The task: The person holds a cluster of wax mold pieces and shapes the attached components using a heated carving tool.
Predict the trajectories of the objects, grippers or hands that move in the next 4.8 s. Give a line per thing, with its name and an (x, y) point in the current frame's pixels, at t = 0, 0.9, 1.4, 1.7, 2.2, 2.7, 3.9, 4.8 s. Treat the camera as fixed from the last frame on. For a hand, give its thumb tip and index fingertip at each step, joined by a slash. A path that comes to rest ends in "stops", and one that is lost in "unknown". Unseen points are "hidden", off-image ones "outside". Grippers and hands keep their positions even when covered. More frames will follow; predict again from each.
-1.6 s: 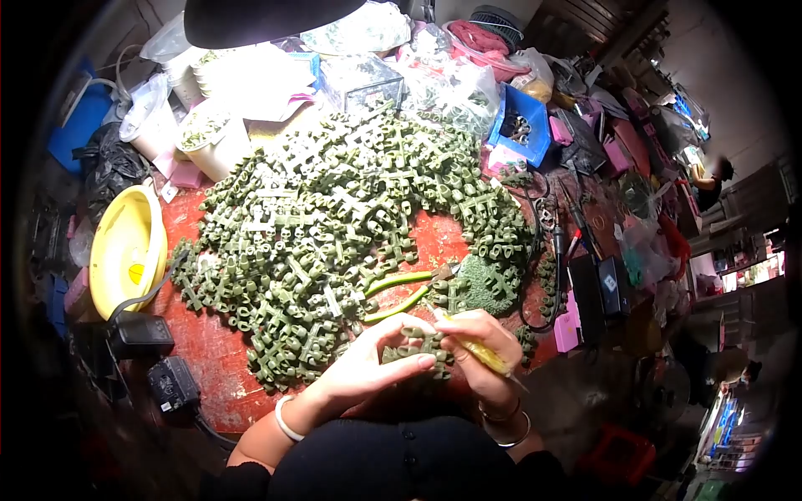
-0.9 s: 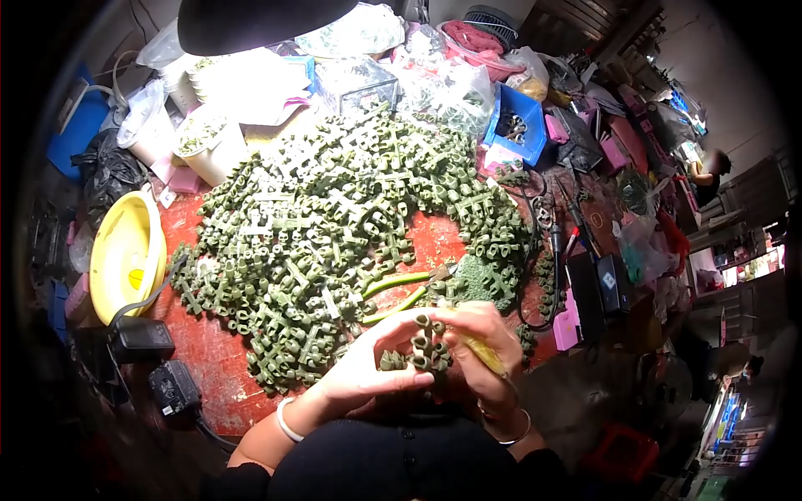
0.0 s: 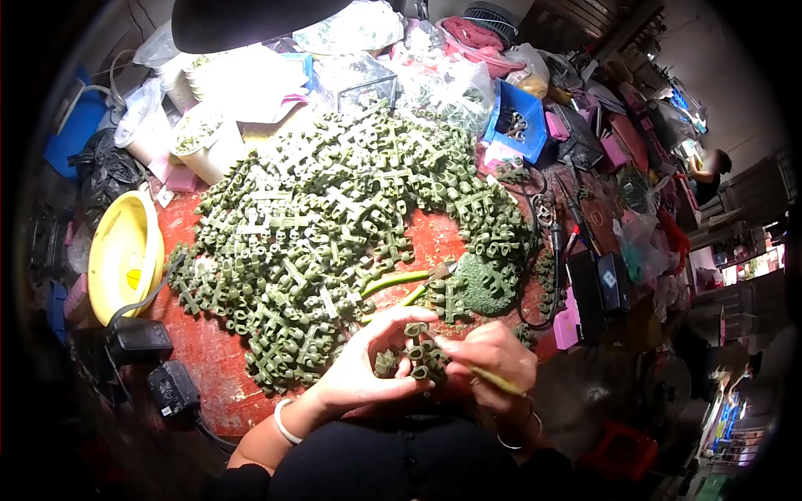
yellow-handled carving knife: (494, 380) (499, 385) (469, 400) (482, 394) (491, 376) (492, 348) (492, 403) (493, 371)
green wax mold cluster: (417, 351) (398, 331) (395, 330) (397, 333) (398, 338) (403, 340) (386, 324) (405, 341)
left hand: (419, 381)/(433, 315) (415, 366)/(409, 291) (416, 360)/(403, 289) (415, 366)/(407, 291) (418, 364)/(404, 290) (416, 368)/(412, 295) (408, 358)/(395, 284) (411, 365)/(414, 299)
right hand: (448, 368)/(449, 346) (452, 375)/(459, 351) (428, 384)/(436, 361) (442, 387)/(447, 359) (455, 362)/(456, 346) (468, 345)/(455, 333) (440, 386)/(447, 361) (456, 366)/(455, 349)

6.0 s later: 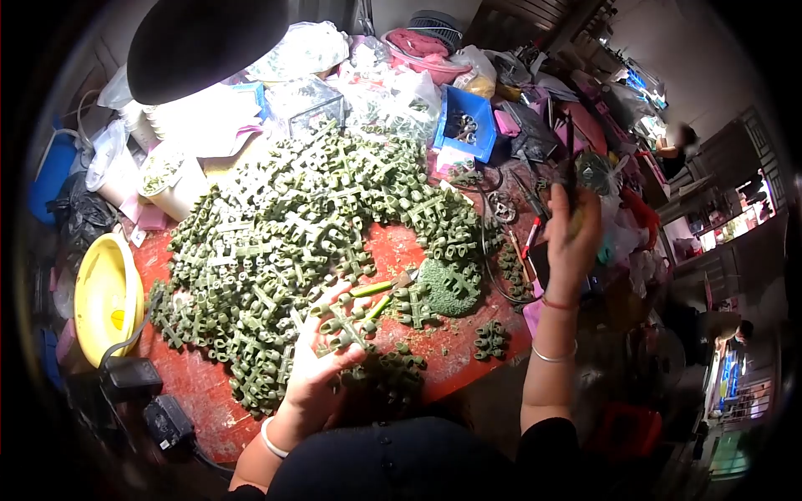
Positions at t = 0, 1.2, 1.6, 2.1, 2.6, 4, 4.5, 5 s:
yellow-handled carving knife: (575, 223) (497, 296) (503, 291) (491, 338) stops
black soldering iron: (569, 175) (465, 290) (473, 286) (443, 337) stops
right hand: (553, 190)/(561, 200) (475, 303)/(487, 292) (479, 297)/(488, 285) (452, 349)/(465, 322) stops

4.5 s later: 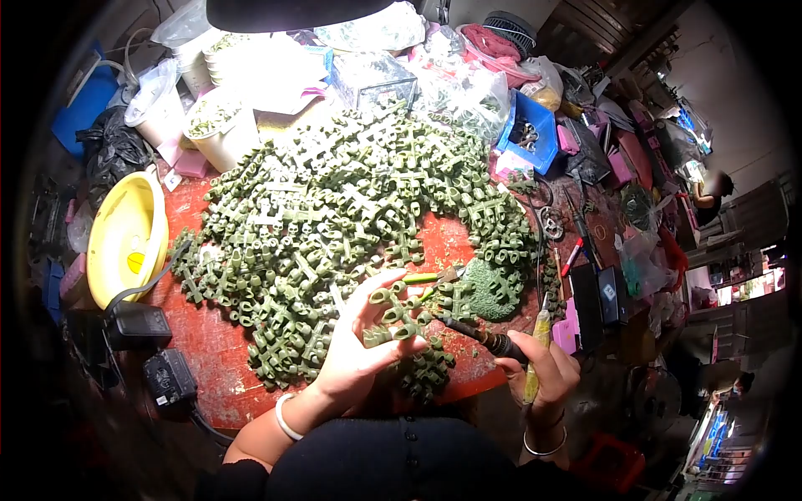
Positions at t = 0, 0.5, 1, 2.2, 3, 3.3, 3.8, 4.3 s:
yellow-handled carving knife: (538, 351) (532, 351) (533, 352) (581, 268) (571, 279) (537, 352) (502, 371) (506, 368)
black soldering iron: (494, 342) (490, 342) (491, 344) (578, 250) (566, 249) (566, 255) stops
green wax mold cluster: (399, 312) (399, 312) (395, 311) (407, 312) (418, 317) (424, 328) (429, 345) (429, 348)
left hand: (421, 343)/(399, 271) (421, 343)/(401, 272) (417, 341)/(397, 270) (422, 346)/(410, 272) (426, 350)/(422, 277) (432, 362)/(435, 291) (435, 378)/(445, 304) (429, 378)/(446, 311)
right hand: (494, 357)/(516, 333) (495, 356)/(513, 335) (494, 361)/(515, 339) (574, 263)/(583, 248) (568, 267)/(578, 249) (539, 367)/(528, 311) (460, 354)/(463, 334) (476, 338)/(484, 317)

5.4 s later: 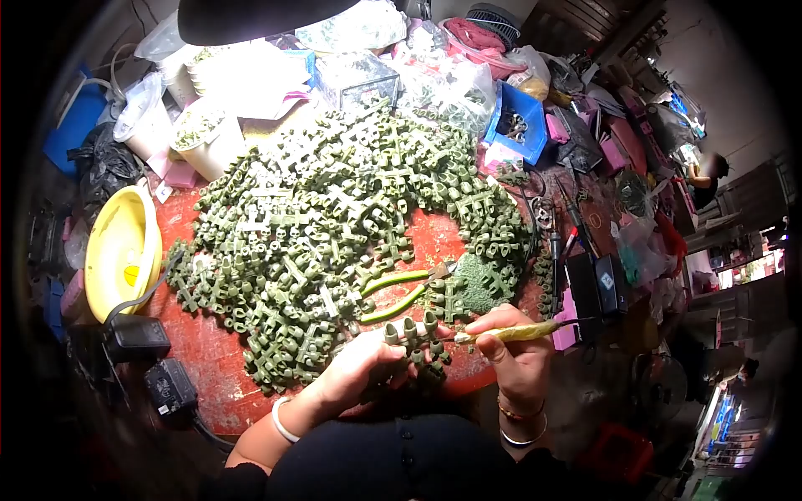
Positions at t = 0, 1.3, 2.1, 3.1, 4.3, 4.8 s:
yellow-handled carving knife: (516, 333) (505, 337) (500, 382) (461, 386) (617, 446) (609, 447)
green wax mold cluster: (411, 338) (405, 339) (405, 318) (387, 315) stops
left hand: (400, 349)/(430, 334) (384, 328)/(426, 310) (388, 313)/(412, 298) (398, 321)/(407, 307) stops
right hand: (481, 335)/(476, 326) (468, 344)/(463, 331) (458, 374)/(464, 348) (430, 370)/(434, 346) (719, 430)/(699, 471) (591, 483)/(603, 417)

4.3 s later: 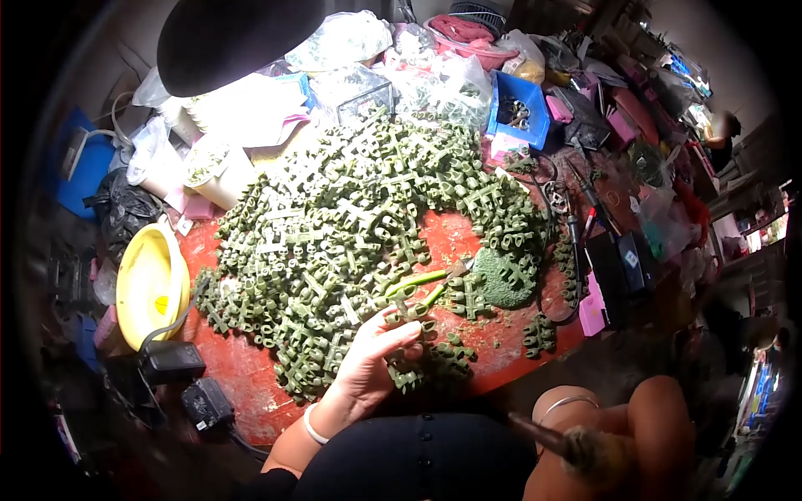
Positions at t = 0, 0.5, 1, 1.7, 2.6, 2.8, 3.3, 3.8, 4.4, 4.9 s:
yellow-handled carving knife: (594, 451) (596, 448) (618, 444) (542, 268) (493, 364) (499, 363) (501, 363) (481, 380) stops
right hand: (721, 438)/(691, 489) (572, 489)/(591, 414) (576, 462)/(598, 401) (540, 275)/(537, 247) (460, 354)/(461, 329) (467, 352)/(469, 326) (468, 359)/(465, 335) (450, 371)/(448, 347) stops

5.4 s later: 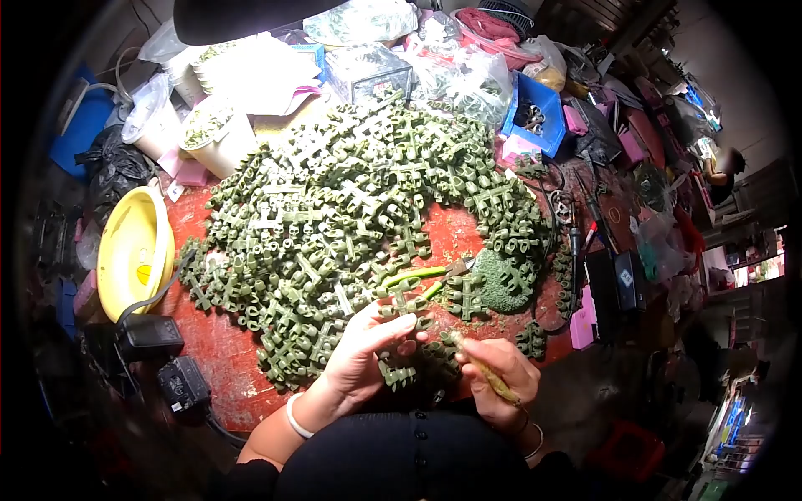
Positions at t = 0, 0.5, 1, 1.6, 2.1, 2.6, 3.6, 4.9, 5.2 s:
yellow-handled carving knife: (494, 380) (488, 332) (503, 339) (494, 366) (495, 331) (451, 274) (520, 348) (520, 341) (519, 352)
green wax mold cluster: (402, 311) (434, 341) (454, 320) (428, 323) (386, 349) (380, 349) (387, 341) (399, 355) (392, 382)
green wax mold cluster: (410, 242) (410, 242) (410, 242) (410, 242) (410, 242) (410, 242) (418, 317) (441, 345) (437, 342)
left hand: (410, 318)/(414, 298) (440, 354)/(446, 331) (432, 343)/(439, 328) (393, 300)/(430, 297) (365, 282)/(375, 325) (371, 311)/(382, 305) (419, 334)/(418, 305) (431, 365)/(454, 328) (426, 350)/(436, 334)
right hand: (462, 363)/(466, 339) (466, 337)/(469, 312) (476, 329)/(482, 306) (468, 349)/(468, 343) (481, 316)/(486, 306) (438, 276)/(441, 262) (490, 339)/(484, 313) (478, 341)/(483, 328) (481, 354)/(481, 337)

